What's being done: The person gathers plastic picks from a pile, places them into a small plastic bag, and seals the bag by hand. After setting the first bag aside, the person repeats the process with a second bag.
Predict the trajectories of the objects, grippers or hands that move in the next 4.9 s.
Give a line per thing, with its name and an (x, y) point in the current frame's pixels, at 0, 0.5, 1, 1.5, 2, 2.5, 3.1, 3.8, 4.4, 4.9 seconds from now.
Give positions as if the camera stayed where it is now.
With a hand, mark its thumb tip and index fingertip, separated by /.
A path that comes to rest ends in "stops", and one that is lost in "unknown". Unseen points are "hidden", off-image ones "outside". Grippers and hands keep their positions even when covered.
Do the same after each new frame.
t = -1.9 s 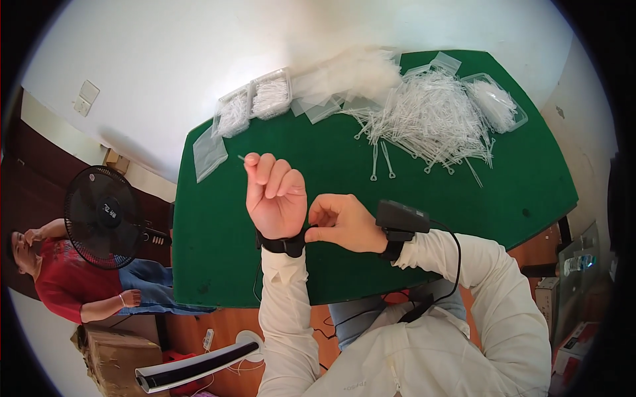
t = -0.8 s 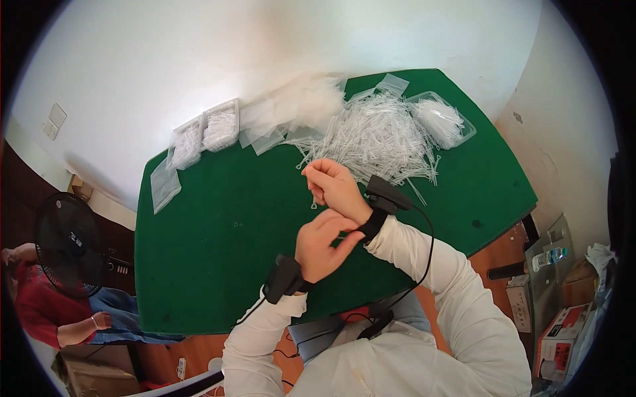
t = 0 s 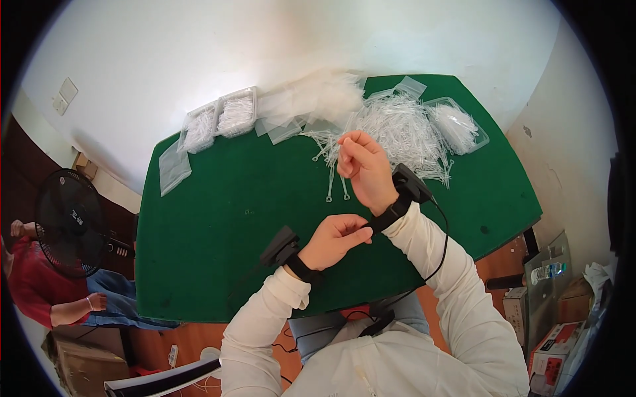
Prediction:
bunch of clear plastic picks: hidden hidden hidden (293, 179) (298, 183) (314, 189) (310, 181) (302, 182) (308, 188) (304, 191)
left hand: (370, 232)/(373, 233) (361, 232)/(361, 235) (322, 196)/(323, 186) (294, 182)/(302, 177) (301, 188)/(306, 182) (318, 193)/(321, 191) (316, 192)/(319, 189) (303, 185)/(308, 179) (305, 188)/(311, 180) (305, 190)/(309, 181)
right hand: (349, 140)/(343, 143) (341, 144)/(335, 144) (339, 162)/(340, 163) (329, 199)/(330, 190) (332, 206)/(336, 198) (339, 190)/(348, 187) (323, 197)/(327, 196) (328, 191)/(329, 192) (323, 194)/(321, 194) (320, 199)/(319, 201)

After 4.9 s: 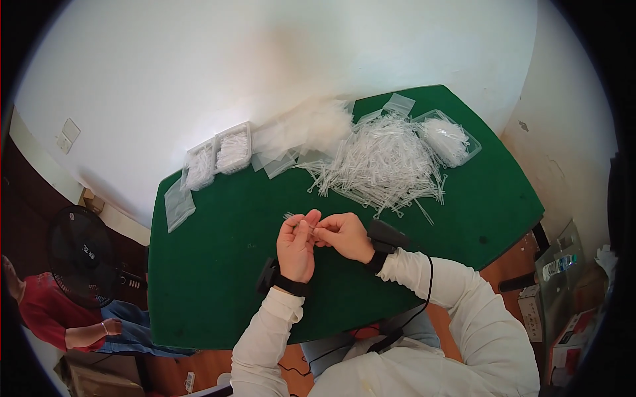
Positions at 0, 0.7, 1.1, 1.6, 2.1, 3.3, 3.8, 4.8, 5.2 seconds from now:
bunch of clear plastic picks: (300, 223) (305, 223) (303, 221) (301, 221) (300, 221) (297, 222) (297, 223) (283, 221) (290, 219)
small clear zip bag: (313, 159) (313, 159) (313, 159) (313, 159) (313, 159) (313, 159) (313, 159) (313, 159) (298, 170)
left hand: (301, 222)/(304, 213) (305, 218)/(309, 213) (303, 218)/(307, 212) (299, 219)/(304, 213) (296, 218)/(302, 213) (291, 220)/(300, 214) (294, 220)/(304, 215) (284, 218)/(291, 217) (292, 217)/(299, 216)
right hand: (316, 229)/(316, 231) (344, 171)/(342, 172) (327, 199)/(324, 197) (311, 227)/(313, 223) (322, 178)/(321, 176) (311, 235)/(311, 232) (310, 235)/(310, 232) (309, 184)/(308, 180) (313, 190)/(313, 186)

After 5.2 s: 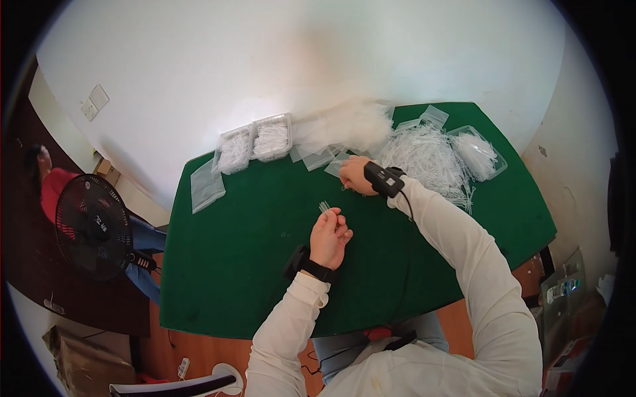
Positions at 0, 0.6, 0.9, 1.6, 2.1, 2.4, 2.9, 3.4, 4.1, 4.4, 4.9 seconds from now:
bunch of clear plastic picks: (328, 211) (334, 214) (335, 215) (334, 222) (338, 216) (340, 219) (347, 218) (341, 214) (341, 211) (338, 213) (335, 218)
small clear zip bag: (339, 165) (351, 184) stops
left hand: (331, 209)/(337, 210) (333, 213)/(341, 212) (330, 210)/(339, 211) (328, 210)/(336, 213) (338, 215)/(346, 217) (341, 214)/(348, 211) (345, 216)/(353, 212) (343, 216)/(349, 211) (346, 213)/(351, 212) (342, 212)/(350, 212) (336, 211)/(346, 208)
right hand: (350, 187)/(350, 182) (362, 220)/(359, 216) (354, 238)/(349, 235) (419, 183)/(419, 178) (405, 195)/(407, 188) (411, 190)/(413, 184) (377, 237)/(374, 228) (361, 245)/(357, 237) (393, 178)/(391, 178) (384, 202)/(384, 198) (352, 218)/(352, 218)

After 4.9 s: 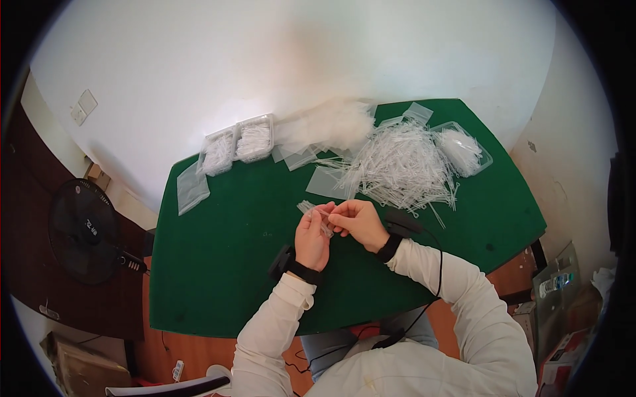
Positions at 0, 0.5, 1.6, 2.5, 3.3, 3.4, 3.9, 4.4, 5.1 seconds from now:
bunch of clear plastic picks: (315, 217) (306, 211) (321, 221) (308, 209) (318, 224) (325, 227) (321, 211) (311, 213) (316, 215)
left hand: (315, 210)/(326, 207) (306, 210)/(315, 210) (324, 214)/(335, 220) (312, 208)/(320, 213) (323, 216)/(334, 222) (330, 221)/(340, 228) (322, 213)/(332, 216) (311, 209)/(319, 205) (318, 209)/(327, 207)
right hand: (331, 217)/(331, 217) (352, 180)/(357, 178) (334, 208)/(335, 209) (360, 188)/(369, 186) (353, 222)/(348, 216) (352, 230)/(348, 221) (334, 204)/(335, 198) (328, 219)/(319, 220) (337, 214)/(325, 217)

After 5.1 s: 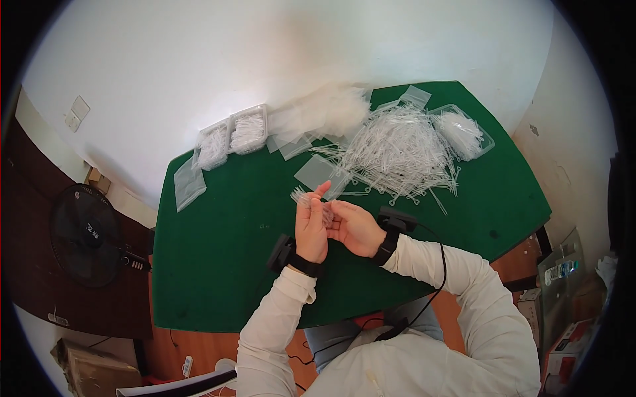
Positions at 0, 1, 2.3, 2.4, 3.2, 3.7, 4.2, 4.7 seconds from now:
bunch of clear plastic picks: (312, 205) (312, 207) (327, 202) (330, 203) (334, 211) (289, 201) (272, 209) (286, 209)
small clear zip bag: (322, 176) (322, 176) (319, 175) (320, 174) (306, 190) (314, 177) (288, 188) (312, 192)
left hand: (314, 199)/(323, 196) (319, 198)/(326, 194) (326, 206)/(333, 214) (328, 207)/(335, 215) (332, 212)/(339, 223) (296, 195)/(309, 199) (274, 199)/(290, 202) (294, 199)/(309, 197)
right hand: (334, 203)/(321, 207) (332, 208)/(322, 208) (347, 184)/(342, 181) (346, 185)/(343, 182) (338, 190)/(338, 188) (340, 186)/(339, 185) (318, 204)/(313, 202) (312, 215)/(308, 213)

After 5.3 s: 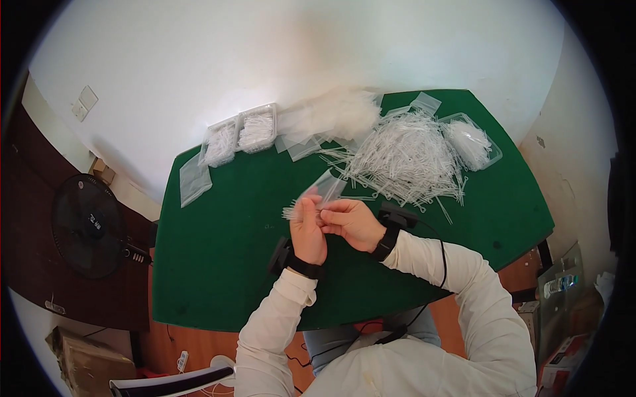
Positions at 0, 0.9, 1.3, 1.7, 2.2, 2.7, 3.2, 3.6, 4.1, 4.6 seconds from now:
bunch of clear plastic picks: (297, 213) (322, 198) (323, 200) (322, 193) (319, 194) (322, 206) (351, 224) (351, 216) (343, 217) (344, 225)
small clear zip bag: (323, 192) (294, 191) (295, 193) (295, 189) (300, 198) (307, 207) (352, 230) (352, 217) (347, 217) (344, 222)
left hand: (301, 200)/(315, 198) (280, 193)/(286, 194) (279, 193)/(289, 197) (290, 195)/(294, 198) (328, 202)/(329, 201) (343, 211)/(343, 202) (352, 232)/(358, 219) (344, 216)/(354, 209) (333, 209)/(347, 202) (326, 206)/(343, 202)
right hand: (326, 212)/(319, 210) (342, 195)/(338, 192) (341, 195)/(337, 193) (343, 191)/(338, 188) (338, 196)/(334, 189) (339, 200)/(335, 199) (365, 216)/(360, 213) (359, 207)/(350, 198) (354, 197)/(345, 189) (353, 203)/(343, 191)

